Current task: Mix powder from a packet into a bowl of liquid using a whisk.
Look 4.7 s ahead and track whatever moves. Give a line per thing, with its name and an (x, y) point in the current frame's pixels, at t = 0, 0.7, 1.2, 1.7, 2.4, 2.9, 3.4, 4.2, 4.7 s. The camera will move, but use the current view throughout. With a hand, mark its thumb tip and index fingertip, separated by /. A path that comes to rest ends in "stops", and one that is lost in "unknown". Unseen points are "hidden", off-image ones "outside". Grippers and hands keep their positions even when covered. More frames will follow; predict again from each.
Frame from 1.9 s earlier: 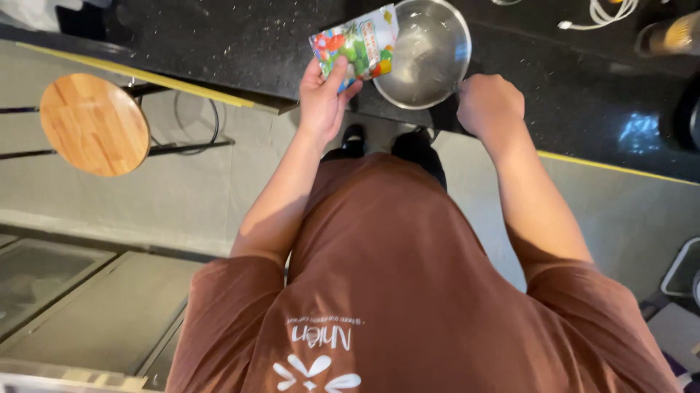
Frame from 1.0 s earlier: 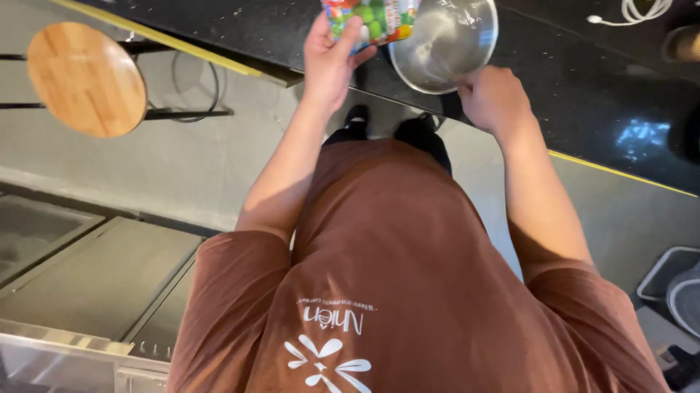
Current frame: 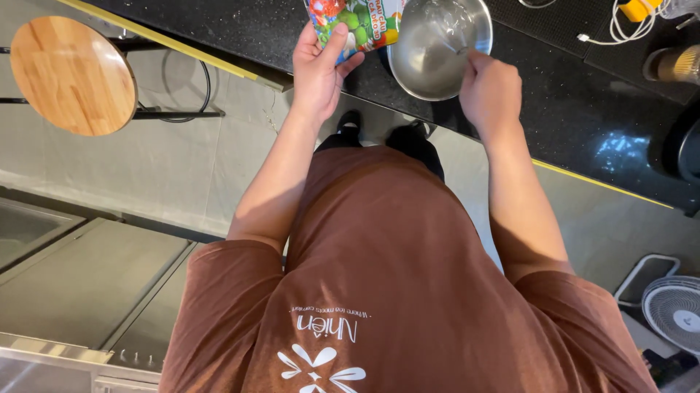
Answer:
colorful powder packet: (355, 20) (355, 26) (353, 23) (347, 27) (349, 29) (335, 31) (340, 37) (385, 9) (387, 1)
metal wire whisk: (457, 42) (446, 59) (468, 53) (473, 43) (448, 56) (462, 63) (428, 65) (442, 82) (449, 85)
left hand: (340, 28)/(338, 12) (341, 32)/(341, 20) (335, 35)/(333, 20) (331, 40)/(329, 26) (333, 38)/(333, 25) (319, 44)/(318, 30) (323, 51)/(315, 32) (359, 14)/outside outside
right hand: (466, 65)/(465, 55) (464, 73)/(459, 64) (483, 69)/(478, 62) (494, 55)/(491, 49) (471, 70)/(467, 66) (475, 66)/(473, 66) (443, 69)/(438, 61) (463, 97)/(460, 87) (463, 94)/(459, 85)

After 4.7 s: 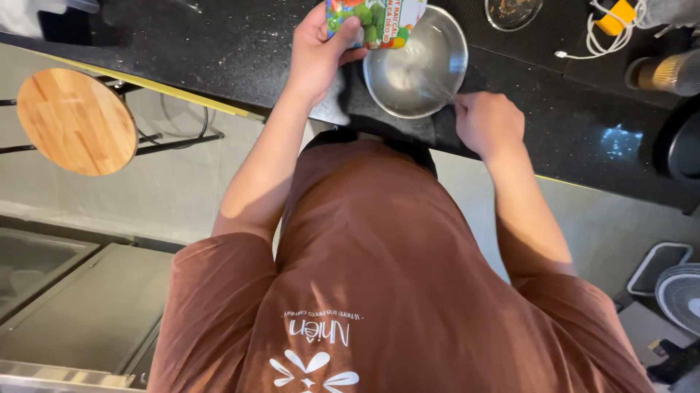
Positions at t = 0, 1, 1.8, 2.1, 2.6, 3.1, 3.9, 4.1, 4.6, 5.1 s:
colorful powder packet: (375, 20) (370, 23) (366, 21) (364, 18) (339, 44) (344, 40) (339, 39) (350, 42) (370, 41) (371, 82)
metal wire whisk: (442, 94) (427, 94) (433, 94) (431, 71) (422, 79) (423, 90) (433, 61) (425, 64) (429, 66) (437, 53)
left hand: (355, 19)/(358, 6) (347, 28)/(349, 18) (354, 22)/(355, 9) (346, 14)/(347, 2) (325, 52)/(326, 39) (323, 53)/(324, 38) (322, 49)/(323, 35) (332, 51)/(335, 39) (350, 39)/(354, 29) (350, 83)/(354, 72)
right hand: (456, 101)/(451, 93) (451, 100)/(445, 94) (455, 109)/(451, 100) (449, 90)/(446, 88) (444, 97)/(437, 95) (441, 91)/(438, 92) (446, 84)/(444, 87) (439, 78)/(435, 76) (445, 74)/(437, 67) (452, 74)/(448, 58)

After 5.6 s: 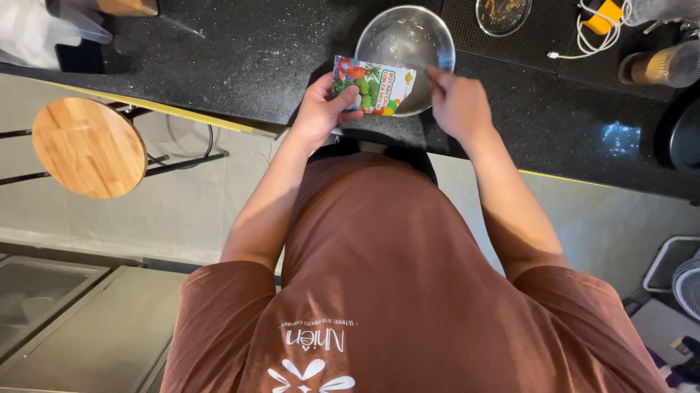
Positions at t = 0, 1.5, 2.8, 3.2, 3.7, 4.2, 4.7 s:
colorful powder packet: (374, 87) (376, 47) (342, 43) (327, 44) (332, 50) (330, 46) (342, 31)
metal wire whisk: (418, 63) (426, 97) (419, 82) (435, 72) (427, 67) (419, 64) (428, 87)
left hand: (353, 88)/(357, 77) (353, 55)/(353, 39) (323, 60)/(326, 46) (311, 60)/(312, 46) (314, 66)/(317, 52) (317, 65)/(319, 50) (317, 44)/(316, 30)
right hand: (436, 82)/(430, 67) (447, 106)/(440, 97) (443, 96)/(433, 90) (450, 86)/(441, 78) (446, 87)/(438, 78) (444, 81)/(432, 70) (453, 89)/(446, 79)

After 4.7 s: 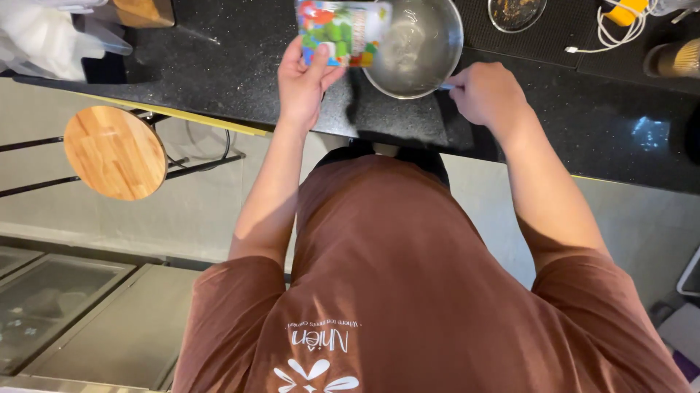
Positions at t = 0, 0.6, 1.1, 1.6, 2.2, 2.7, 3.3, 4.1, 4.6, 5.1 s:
colorful powder packet: (342, 33) (366, 14) (389, 10) (346, 25) (335, 49) (325, 53) (316, 54) (302, 55) (326, 42) (340, 66)
metal wire whisk: (431, 85) (433, 69) (434, 72) (424, 54) (426, 78) (424, 68) (422, 52) (427, 42) (419, 44) (417, 61)
left hand: (318, 47)/(317, 33) (339, 6)/outside outside (327, 40)/(326, 22) (315, 65)/(317, 49) (310, 73)/(311, 57) (305, 79)/(305, 64) (296, 74)/(297, 57) (310, 57)/(312, 39) (322, 75)/(325, 55)
right hand: (457, 87)/(449, 76) (458, 88)/(453, 75) (457, 87)/(453, 75) (444, 77)/(438, 68) (444, 73)/(438, 72) (443, 73)/(437, 67) (442, 66)/(440, 68) (444, 60)/(435, 56) (432, 57)/(424, 51) (444, 76)/(445, 52)

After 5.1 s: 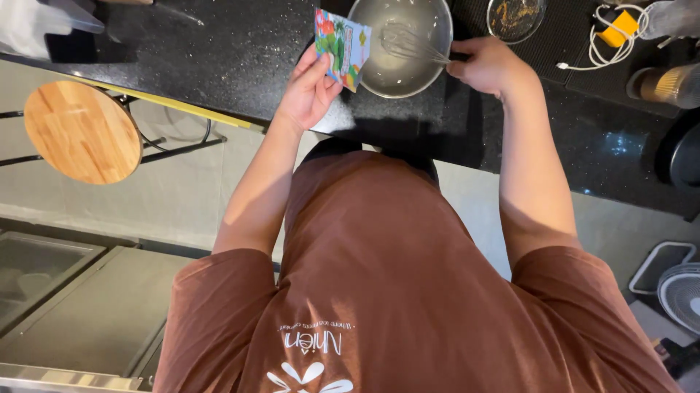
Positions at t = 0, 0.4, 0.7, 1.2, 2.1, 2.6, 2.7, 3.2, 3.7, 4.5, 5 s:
colorful powder packet: (341, 48) (335, 82) (334, 81) (330, 80) (336, 78) (338, 82) (338, 80) (339, 73) (322, 38) (364, 57) (340, 46)
metal wire whisk: (421, 50) (405, 89) (416, 89) (422, 67) (429, 72) (413, 72) (427, 81) (422, 58) (410, 78) (429, 96) (444, 73)
left hand: (322, 56)/(326, 35) (318, 89)/(326, 70) (315, 86)/(323, 66) (317, 88)/(325, 70) (319, 86)/(327, 69) (322, 88)/(329, 69) (320, 85)/(328, 67) (323, 84)/(330, 64) (308, 55)/(311, 38) (348, 76)/(351, 54) (328, 72)/(328, 51)
right hand: (448, 68)/(450, 43) (430, 110)/(421, 88) (438, 101)/(424, 85) (440, 98)/(430, 83) (450, 99)/(439, 87) (433, 95)/(424, 82) (442, 103)/(429, 90) (441, 90)/(431, 77) (435, 100)/(420, 85) (443, 116)/(437, 101) (463, 106)/(450, 85)

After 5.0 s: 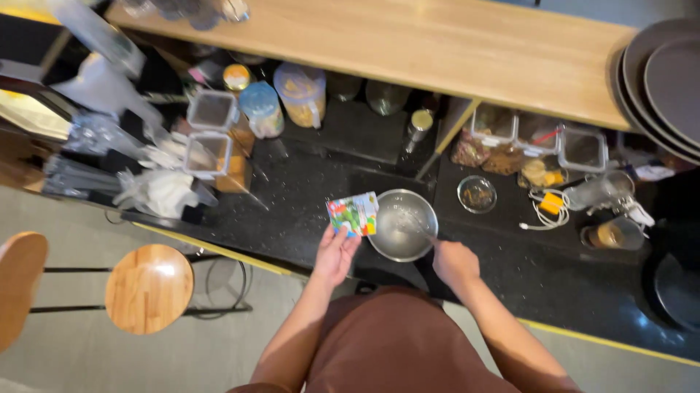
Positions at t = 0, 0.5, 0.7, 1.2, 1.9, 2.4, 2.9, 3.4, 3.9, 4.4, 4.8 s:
colorful powder packet: (352, 214) (341, 204) (336, 203) (407, 232) (483, 264) (525, 226) (525, 235) (495, 216) (488, 216) (491, 221) (469, 231)
metal wire whisk: (423, 231) (400, 244) (411, 249) (419, 257) (408, 232) (411, 233) (398, 233) (376, 226) (376, 224) (399, 245) (403, 243)
left hand: (343, 229)/(344, 217) (330, 217)/(333, 209) (324, 216)/(328, 210) (380, 240)/(384, 236) (450, 260)/(453, 265) (428, 269)/(437, 256) (402, 272)/(414, 262) (370, 249)/(374, 238) (370, 245)/(372, 235) (392, 273)/(399, 263) (396, 279)/(403, 271)
right hand: (441, 252)/(430, 240) (414, 262)/(405, 255) (430, 264)/(418, 249) (419, 276)/(419, 253) (479, 252)/(469, 248) (525, 231)/(504, 232) (514, 249)/(514, 243) (487, 224)/(487, 218) (482, 222)/(478, 218) (491, 238)/(486, 230) (477, 247)/(466, 237)

